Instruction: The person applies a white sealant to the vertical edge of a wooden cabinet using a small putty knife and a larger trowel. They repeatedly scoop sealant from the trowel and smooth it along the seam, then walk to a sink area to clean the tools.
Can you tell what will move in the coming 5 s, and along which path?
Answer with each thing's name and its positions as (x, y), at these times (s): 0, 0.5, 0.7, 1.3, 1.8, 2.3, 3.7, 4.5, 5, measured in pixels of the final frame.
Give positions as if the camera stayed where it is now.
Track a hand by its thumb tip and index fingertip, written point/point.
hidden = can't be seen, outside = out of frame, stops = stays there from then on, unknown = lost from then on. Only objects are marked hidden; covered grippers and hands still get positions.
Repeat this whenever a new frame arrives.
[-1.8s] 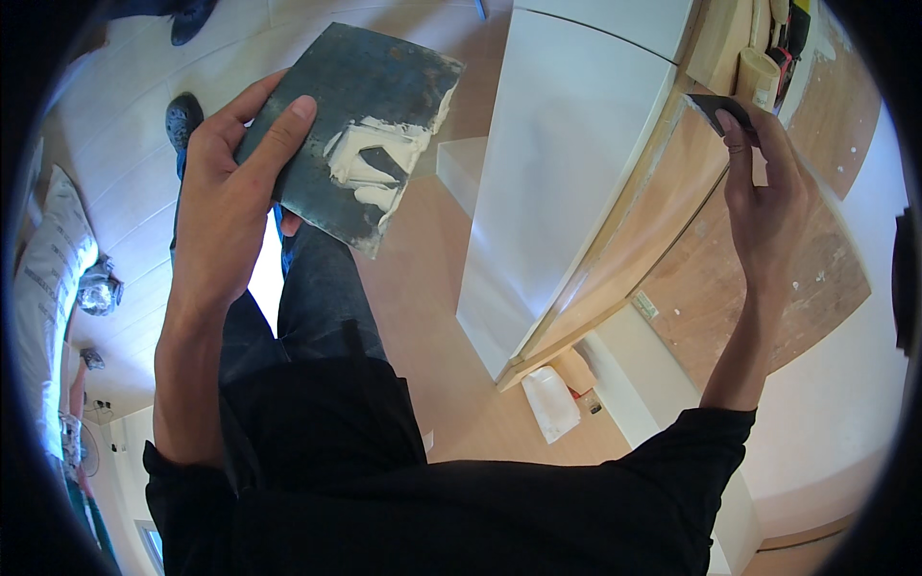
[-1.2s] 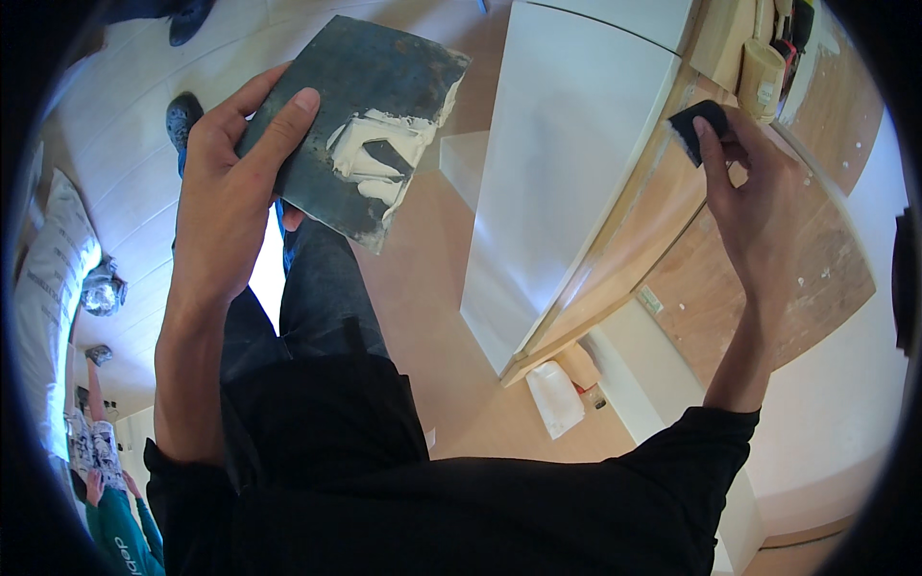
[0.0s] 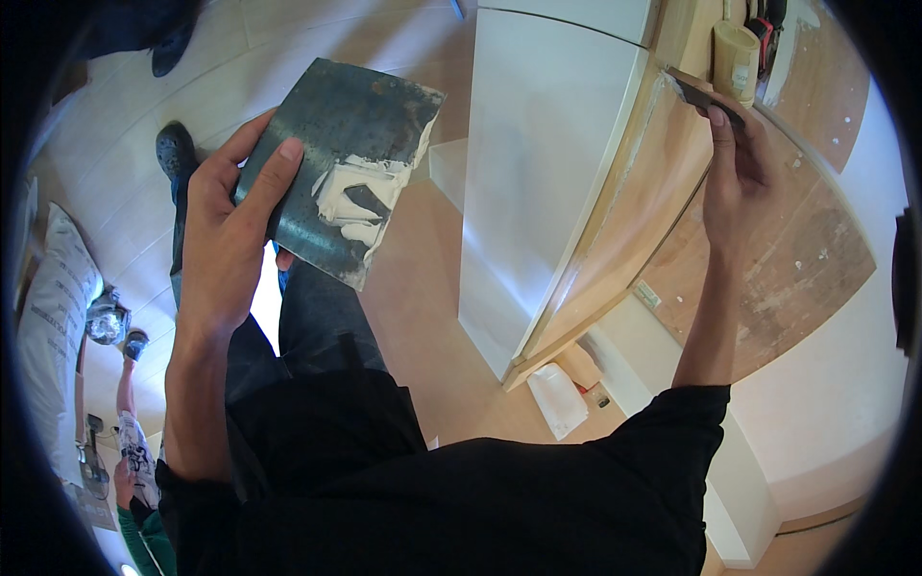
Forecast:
large rectangular steel trowel blade: (343, 167) (343, 169) (342, 169) (326, 160) (331, 204) (330, 210) (337, 221) stops
small black putty knife: (702, 98) (706, 130) (708, 136) (628, 246) (572, 273) (608, 227) (634, 207) (643, 202) (669, 178)
left hand: (293, 137)/(287, 121) (299, 140)/(296, 120) (295, 143)/(289, 119) (278, 145)/(287, 116) (295, 194)/(297, 155) (293, 195)/(299, 161) (300, 207)/(298, 172) stops
right hand: (714, 113)/(714, 91) (714, 133)/(718, 113) (726, 138)/(731, 116) (619, 252)/(629, 238) (568, 280)/(579, 280) (593, 237)/(602, 240) (619, 210)/(623, 215) (632, 199)/(634, 208) (659, 183)/(657, 191)

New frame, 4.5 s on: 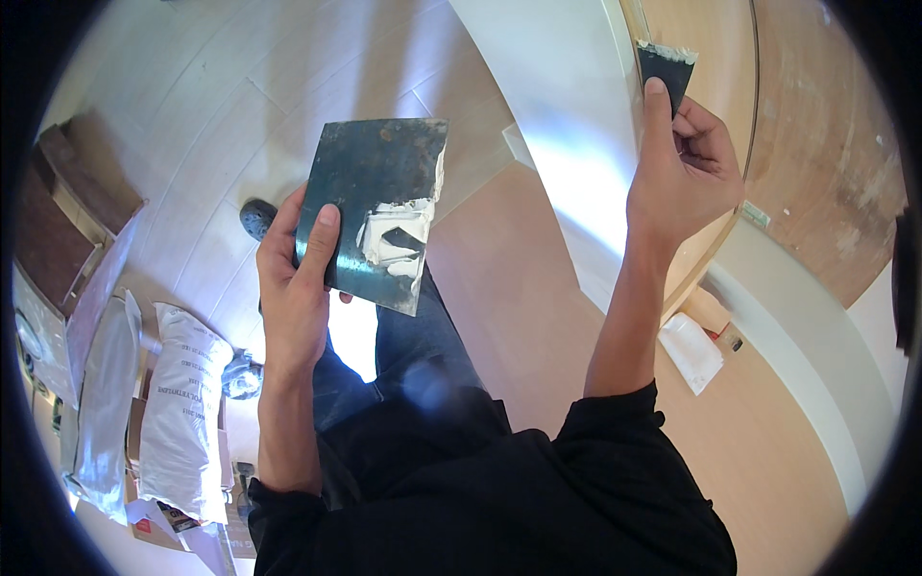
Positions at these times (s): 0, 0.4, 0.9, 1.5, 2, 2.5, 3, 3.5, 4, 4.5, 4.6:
large rectangular steel trowel blade: (376, 210) (376, 206) (375, 207) (366, 211) (360, 236) (364, 241) (367, 245) stops
small black putty knife: (667, 75) (674, 34) (690, 48) (626, 254) (628, 217) (624, 211) (624, 202) (627, 199) (624, 167) (627, 159) (624, 154)
left hand: (330, 205)/(333, 180) (329, 202)/(332, 177) (328, 201)/(331, 177) (329, 192)/(339, 174) (330, 229)/(340, 216) (337, 232)/(344, 214) stops
right hand: (650, 74)/(663, 86) (665, 43)/(672, 55) (677, 60)/(688, 72) (617, 262)/(621, 261) (623, 224)/(630, 224) (616, 218)/(628, 220) (615, 206)/(628, 208) (617, 198)/(629, 200) (616, 181)/(628, 185) (617, 165)/(630, 169) (616, 168)/(629, 170)

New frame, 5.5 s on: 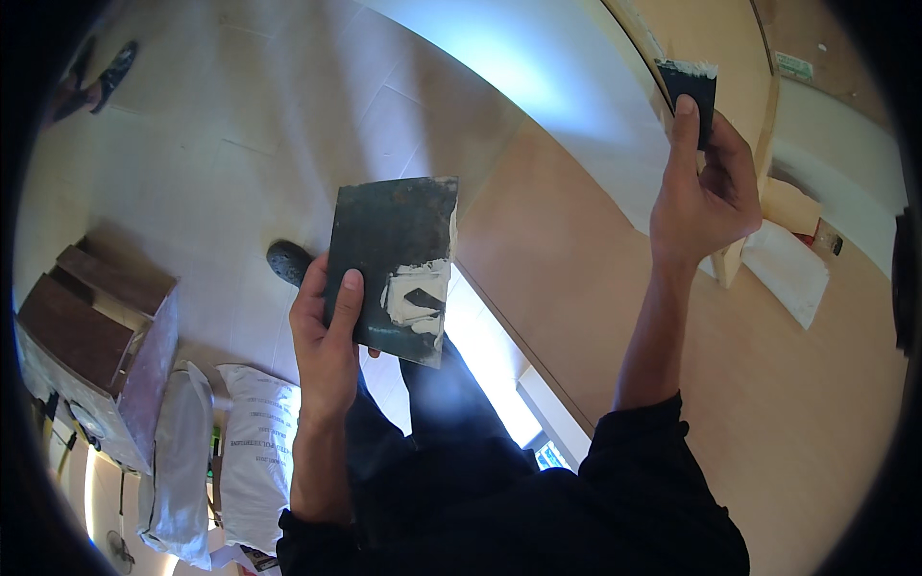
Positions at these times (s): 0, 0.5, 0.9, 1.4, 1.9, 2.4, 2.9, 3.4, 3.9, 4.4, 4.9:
large rectangular steel trowel blade: (393, 266) (392, 268) (394, 268) (395, 268) (397, 270) (397, 268) (394, 264) (391, 254) (313, 252) (325, 250) (318, 243)
small black putty knife: (690, 94) (681, 84) (684, 87) (682, 85) (677, 75) (665, 47) (648, 18) outside outside outside outside
left hand: (351, 268)/(355, 243) (350, 270)/(354, 243) (351, 269)/(354, 245) (353, 268)/(356, 244) (353, 269)/(356, 245) (353, 268)/(357, 244) (351, 268)/(355, 244) (351, 266)/(352, 237) (265, 252)/(278, 226) (275, 250)/(293, 228) (267, 241)/(288, 222)
right hand: (678, 104)/(695, 104) (673, 99)/(686, 99) (675, 100)/(688, 100) (672, 88)/(685, 92) (673, 81)/(685, 84) (661, 62)/(677, 65) (641, 28)/(661, 35) (627, 12)/(647, 16) outside outside outside

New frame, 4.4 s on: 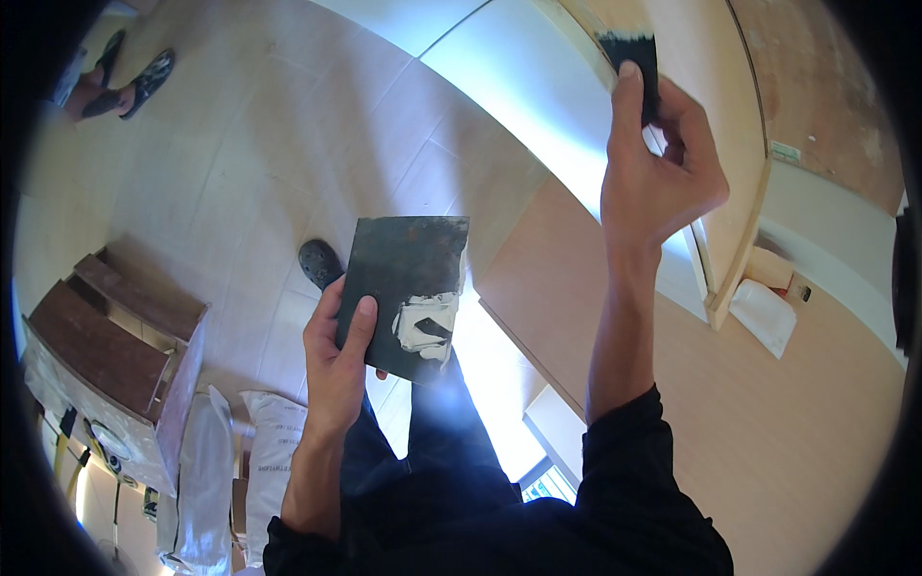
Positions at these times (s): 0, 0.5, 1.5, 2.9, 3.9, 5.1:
large rectangular steel trowel blade: (405, 295) (401, 290) (307, 387) (678, 319) outside hidden
small black putty knife: (632, 65) (621, 67) (519, 355) hidden hidden hidden
left hand: (366, 295)/(372, 275) (361, 288)/(370, 270) (294, 427)/(304, 390) (675, 396)/(650, 329) outside unknown
right hand: (629, 79)/(642, 78) (617, 87)/(632, 85) (523, 364)/(515, 353) (666, 219)/(669, 203) (613, 239)/(614, 223) (87, 139)/(99, 125)

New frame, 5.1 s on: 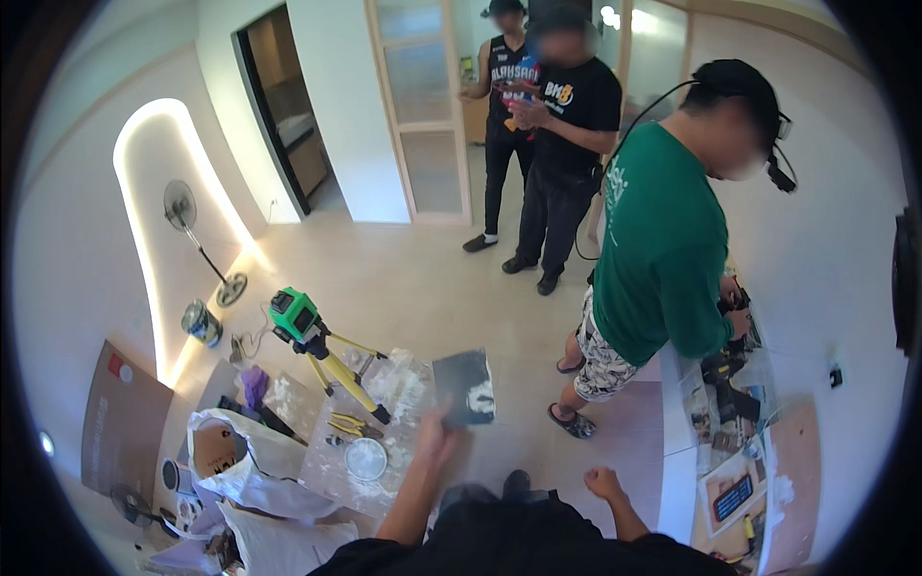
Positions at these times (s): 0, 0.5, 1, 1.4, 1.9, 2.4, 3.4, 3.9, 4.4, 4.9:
large rectangular steel trowel blade: (464, 387) (449, 263) (450, 226) (458, 197) (482, 145) (512, 131) (496, 96) (461, 93) (463, 89) (462, 86)
left hand: (445, 396)/(451, 390) (436, 267)/(446, 267) (440, 227)/(448, 230) (449, 198)/(455, 200) (475, 144)/(479, 148) (506, 129)/(510, 132) (490, 97)/(493, 97) (458, 92)/(456, 94) (460, 86)/(456, 91) (460, 83)/(457, 86)
right hand: (581, 478)/(584, 477) (504, 357)/(506, 358) (518, 335)/(518, 337) (505, 278)/(505, 281) (492, 216)/(492, 219) (520, 136)/(511, 136) (499, 98)/(494, 99) (469, 85)/(466, 84) (458, 81)/(456, 81) (460, 81)/(458, 82)

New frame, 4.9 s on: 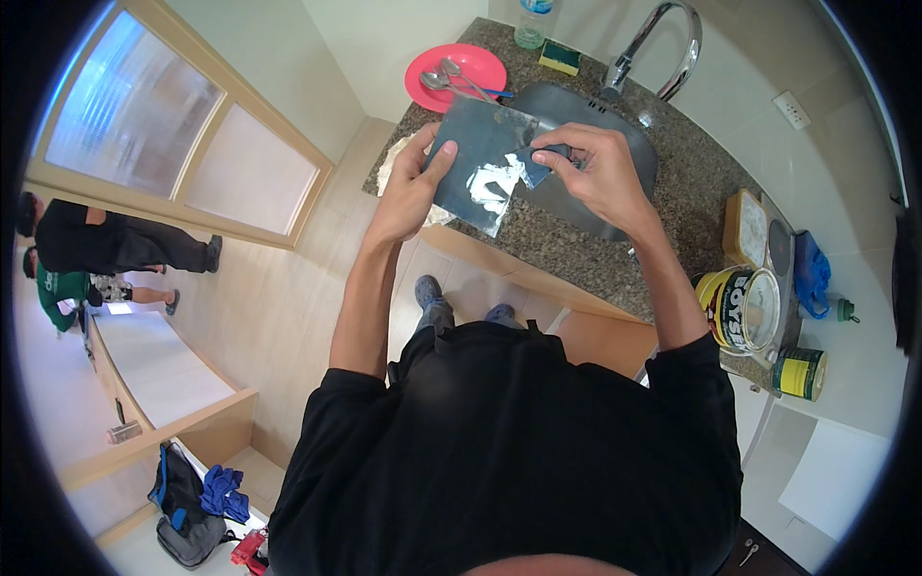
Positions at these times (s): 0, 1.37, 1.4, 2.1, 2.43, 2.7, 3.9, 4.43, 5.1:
large rectangular steel trowel blade: (477, 163) (479, 172) (479, 173) (473, 182) (446, 172) (436, 169) (409, 163) (409, 172) (413, 193)
small black putty knife: (543, 161) (518, 157) (513, 158) (479, 186) (451, 182) (460, 167) (448, 170) (471, 170) (509, 162)
left hand: (456, 140)/(466, 131) (462, 157)/(460, 148) (461, 158)/(459, 149) (459, 161)/(459, 158) (429, 155)/(429, 151) (415, 155)/(419, 150) (395, 163)/(389, 163) (407, 175)/(402, 165) (415, 198)/(412, 185)
right hand: (541, 157)/(537, 144) (511, 161)/(507, 152) (512, 158)/(509, 149) (482, 181)/(471, 176) (456, 175)/(448, 171) (457, 158)/(451, 152) (445, 167)/(446, 162) (477, 171)/(474, 176) (516, 164)/(505, 160)

